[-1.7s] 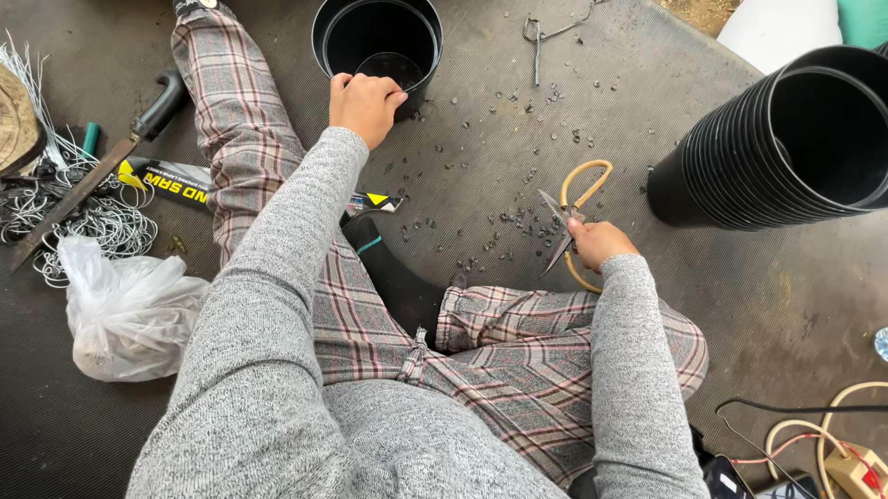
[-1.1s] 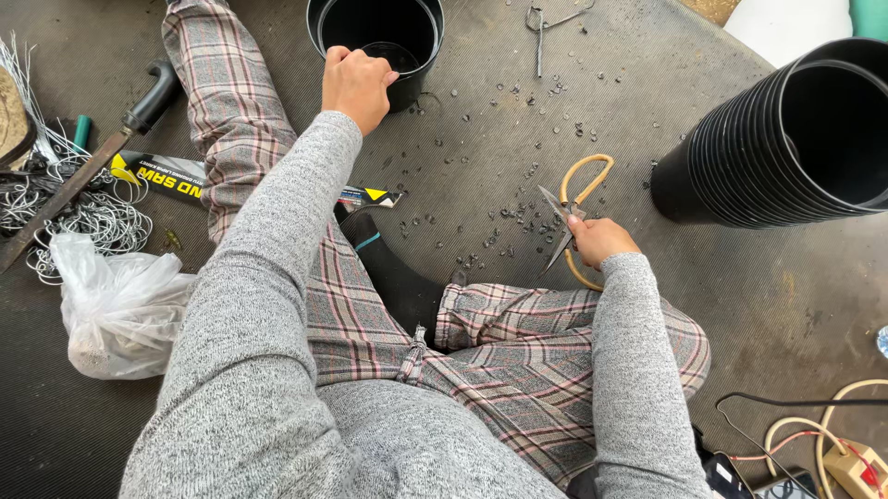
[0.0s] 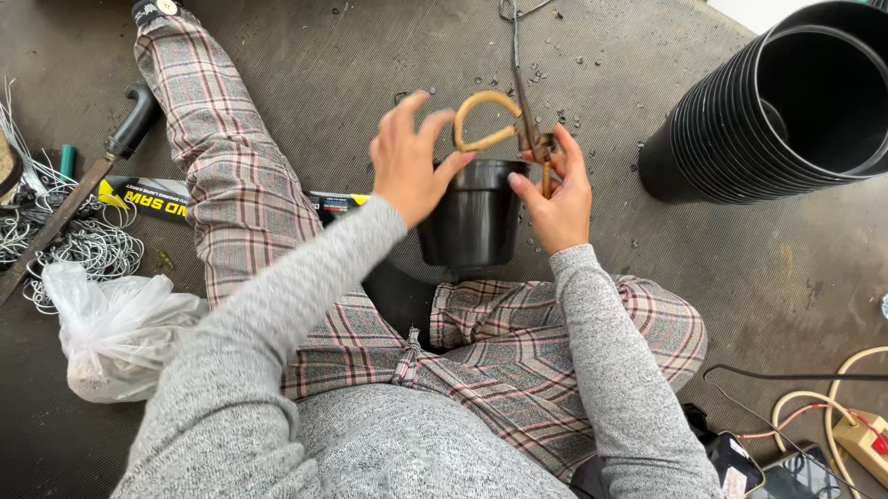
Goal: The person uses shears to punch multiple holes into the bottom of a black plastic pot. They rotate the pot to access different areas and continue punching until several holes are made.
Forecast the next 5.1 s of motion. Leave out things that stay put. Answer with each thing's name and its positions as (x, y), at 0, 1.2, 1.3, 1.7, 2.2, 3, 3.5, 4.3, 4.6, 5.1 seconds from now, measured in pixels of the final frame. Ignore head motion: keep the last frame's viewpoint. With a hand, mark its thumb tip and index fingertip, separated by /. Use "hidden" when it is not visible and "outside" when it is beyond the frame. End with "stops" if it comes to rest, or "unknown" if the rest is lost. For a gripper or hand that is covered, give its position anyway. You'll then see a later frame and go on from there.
shears with tan loop handles: (534, 141) (488, 173) (482, 175) (486, 163) (539, 135) (609, 125) (600, 127) (538, 155) (502, 120) (509, 152)
black plastic pot: (479, 169) (475, 152) (474, 154) (476, 156) (489, 152) (546, 143) (517, 143) (458, 164) (452, 173) (432, 167)
black plastic pot: (469, 222) (433, 178) (431, 179) (436, 174) (422, 154) (391, 84) (363, 35) stops
left hand: (469, 159)/(448, 114) (458, 249)/(449, 141) (459, 244)/(447, 137) (454, 236)/(454, 143) (451, 213)/(423, 104) (381, 127)/(375, 108) (444, 141)/(427, 97) (415, 149)/(425, 104) (416, 141)/(420, 120) (376, 122)/(379, 116)
right hand: (514, 178)/(558, 125) (480, 193)/(522, 141) (480, 192)/(521, 141) (489, 177)/(526, 136) (546, 154)/(590, 116) (613, 137)/(675, 109) (594, 149)/(643, 116) (490, 167)/(515, 156) (495, 165)/(490, 159) (494, 157)/(503, 161)

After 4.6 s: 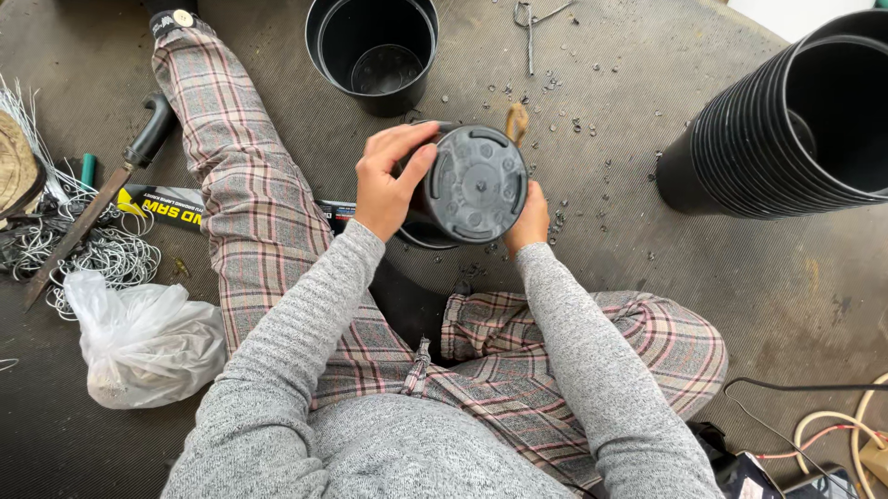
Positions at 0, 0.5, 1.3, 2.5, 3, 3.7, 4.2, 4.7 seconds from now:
shears with tan loop handles: (516, 128) (522, 160) (574, 187) (551, 216) (546, 219) (537, 192) (523, 192) (521, 197)
black plastic pot: (465, 183) (445, 175) (466, 161) (472, 168) (471, 171) (483, 146) (464, 160) (464, 163)
left hand: (429, 150)/(433, 128) (389, 130)/(392, 123) (480, 91)/(454, 90) (491, 109)/(469, 94) (495, 117)/(473, 98) (479, 101)/(456, 67) (496, 105)/(491, 98) (490, 110)/(488, 99)
right hand: (508, 173)/(503, 166) (507, 164)/(516, 169) (563, 208)/(562, 209) (548, 230)/(552, 250) (545, 236)/(554, 248) (539, 205)/(546, 213) (526, 202)/(538, 214) (529, 200)/(531, 218)

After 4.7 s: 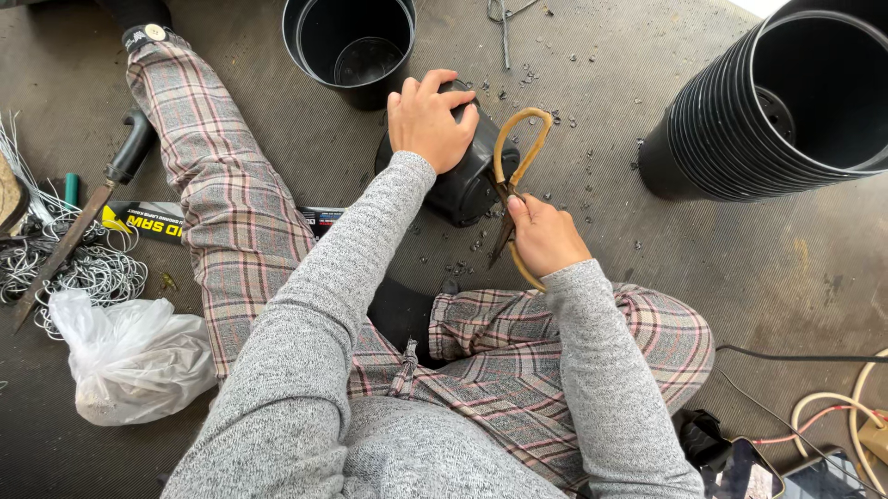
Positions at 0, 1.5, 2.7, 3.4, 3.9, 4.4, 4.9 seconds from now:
shears with tan loop handles: (506, 193) (513, 208) (498, 208) (496, 209) (493, 202) (494, 210) (533, 187)
black plastic pot: (448, 162) (444, 156) (446, 154) (446, 147) (442, 147) (454, 151) (454, 141)
left hand: (470, 107)/(468, 96) (443, 104)/(442, 93) (453, 113)/(434, 95) (449, 94)/(439, 86) (440, 98)/(433, 90) (452, 108)/(444, 95) (470, 73)/(464, 77)
right hand: (514, 196)/(518, 214) (519, 210)/(523, 239) (508, 197)/(516, 244) (504, 193)/(502, 243) (498, 206)/(489, 232) (505, 208)/(489, 243) (531, 188)/(532, 198)

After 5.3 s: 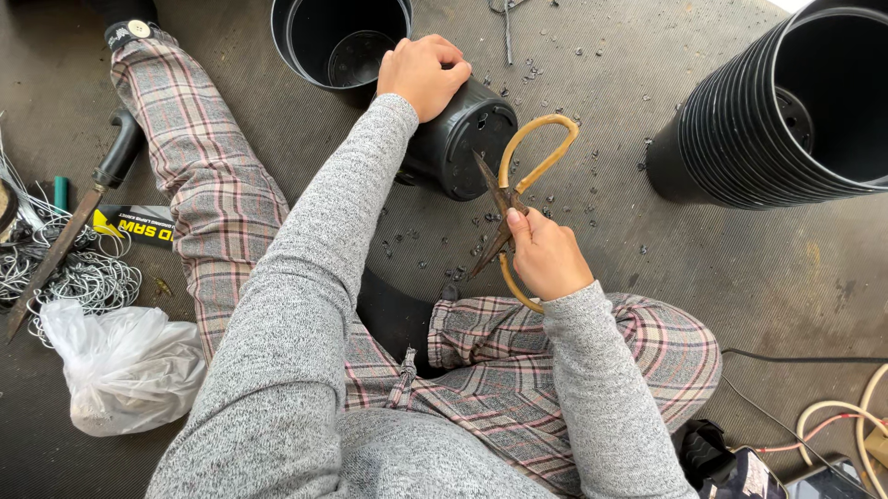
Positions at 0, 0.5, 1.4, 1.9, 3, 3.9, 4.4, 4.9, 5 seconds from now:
shears with tan loop handles: (509, 205) (507, 203) (512, 199) (516, 200) (514, 198) (502, 198) (488, 194) (504, 194) (503, 199)
black plastic pot: (457, 136) (457, 138) (457, 135) (457, 137) (462, 137) (455, 141) (439, 118) (452, 121) (454, 125)
left hand: (469, 63)/(465, 68) (474, 67)/(467, 73) (484, 54)/(471, 62) (491, 87)/(478, 76) (500, 88)/(488, 77) (482, 92)/(472, 79) (424, 118)/(405, 84) (491, 96)/(488, 80) (502, 104)/(497, 87)
right hand: (513, 209)/(518, 233) (513, 210)/(519, 233) (514, 213)/(528, 227) (519, 215)/(532, 226) (514, 213)/(528, 225) (510, 199)/(502, 223) (494, 192)/(488, 225) (512, 205)/(526, 212) (508, 207)/(520, 218)

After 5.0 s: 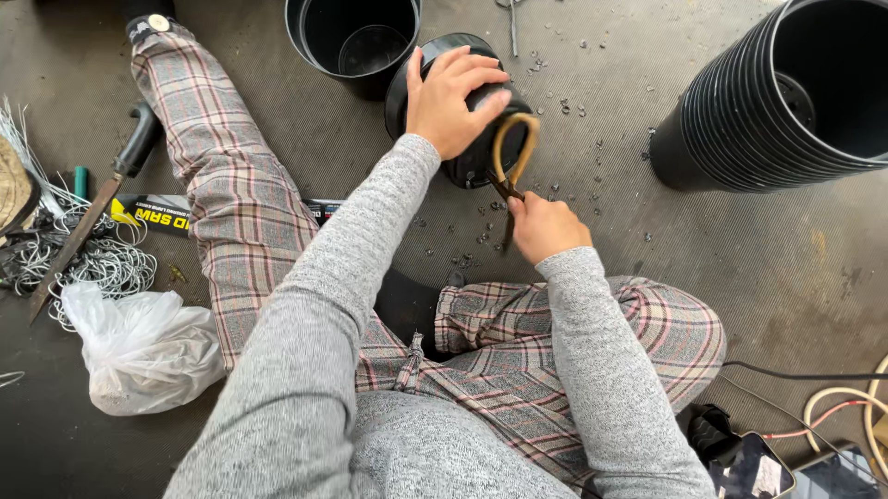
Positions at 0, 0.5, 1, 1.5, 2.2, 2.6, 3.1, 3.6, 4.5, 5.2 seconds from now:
shears with tan loop handles: (508, 191) (509, 196) (533, 202) (529, 208) (528, 204) (548, 198) (544, 201) (516, 191) (504, 200) (499, 206)
black plastic pot: (461, 118) (448, 118) (442, 122) (457, 134) (450, 125) (448, 127) (453, 132) (439, 138) (440, 179) (437, 177)
left hand: (507, 96)/(503, 80) (479, 110)/(455, 72) (464, 112)/(444, 74) (491, 128)/(477, 87) (475, 120)/(461, 82) (472, 127)/(458, 88) (481, 140)/(467, 97) (471, 168)/(436, 125) (459, 133)/(448, 125) (447, 129)/(444, 127)
right hand: (514, 198)/(525, 210) (516, 177)/(506, 211) (538, 204)/(548, 223) (536, 221)/(553, 234) (536, 216)/(548, 231) (553, 206)/(560, 229) (551, 209)/(560, 229) (517, 175)/(522, 215) (510, 201)/(494, 226) (511, 199)/(504, 235)

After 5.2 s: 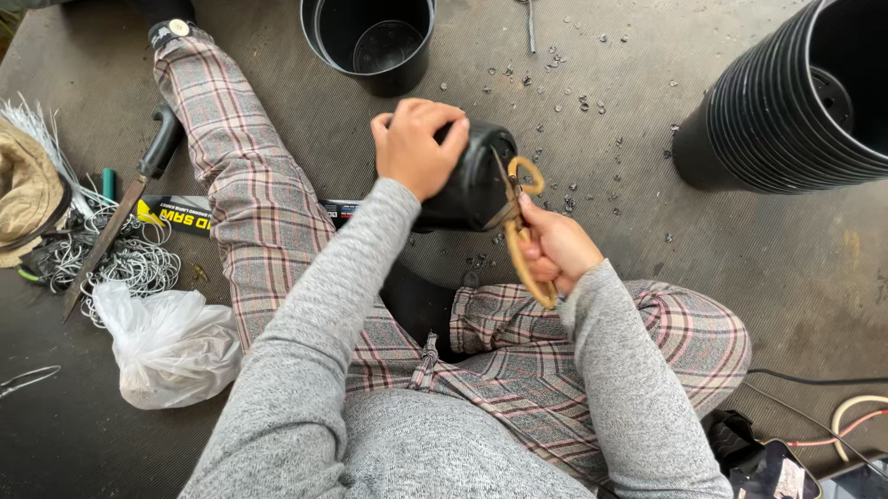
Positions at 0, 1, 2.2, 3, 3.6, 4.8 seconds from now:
shears with tan loop handles: (515, 205) (524, 206) (527, 199) (543, 183) (516, 205) (553, 194)
black plastic pot: (452, 176) (449, 169) (462, 164) (471, 121) (467, 131) (460, 155)
left hand: (463, 127)/(459, 126) (461, 106)/(460, 113) (492, 114)/(481, 121) (513, 59)/(506, 40) (477, 79)/(482, 78) (501, 112)/(501, 110)
right hand: (527, 198)/(520, 235) (530, 212)/(537, 245) (533, 199)/(533, 239) (550, 194)/(568, 202) (524, 205)/(512, 233) (563, 206)/(581, 216)

